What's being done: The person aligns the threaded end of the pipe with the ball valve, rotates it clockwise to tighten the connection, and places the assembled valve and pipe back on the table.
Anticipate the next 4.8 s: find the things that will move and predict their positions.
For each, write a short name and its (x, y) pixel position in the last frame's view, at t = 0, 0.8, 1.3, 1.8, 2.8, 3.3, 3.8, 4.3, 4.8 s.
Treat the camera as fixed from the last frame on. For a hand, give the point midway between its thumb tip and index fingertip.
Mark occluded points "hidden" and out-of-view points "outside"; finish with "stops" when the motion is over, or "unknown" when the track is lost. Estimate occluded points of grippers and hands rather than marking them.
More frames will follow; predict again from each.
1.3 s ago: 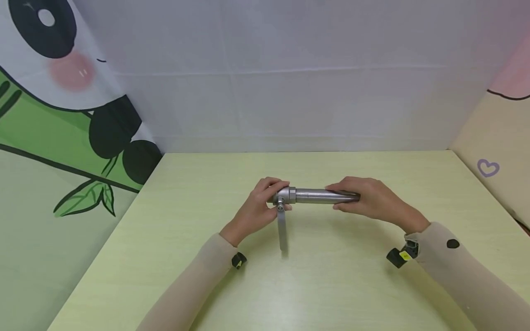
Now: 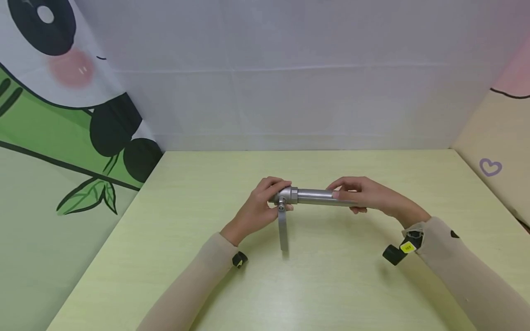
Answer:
right hand: (324, 195) (324, 203) (323, 200) (325, 201) (322, 207) (326, 206) stops

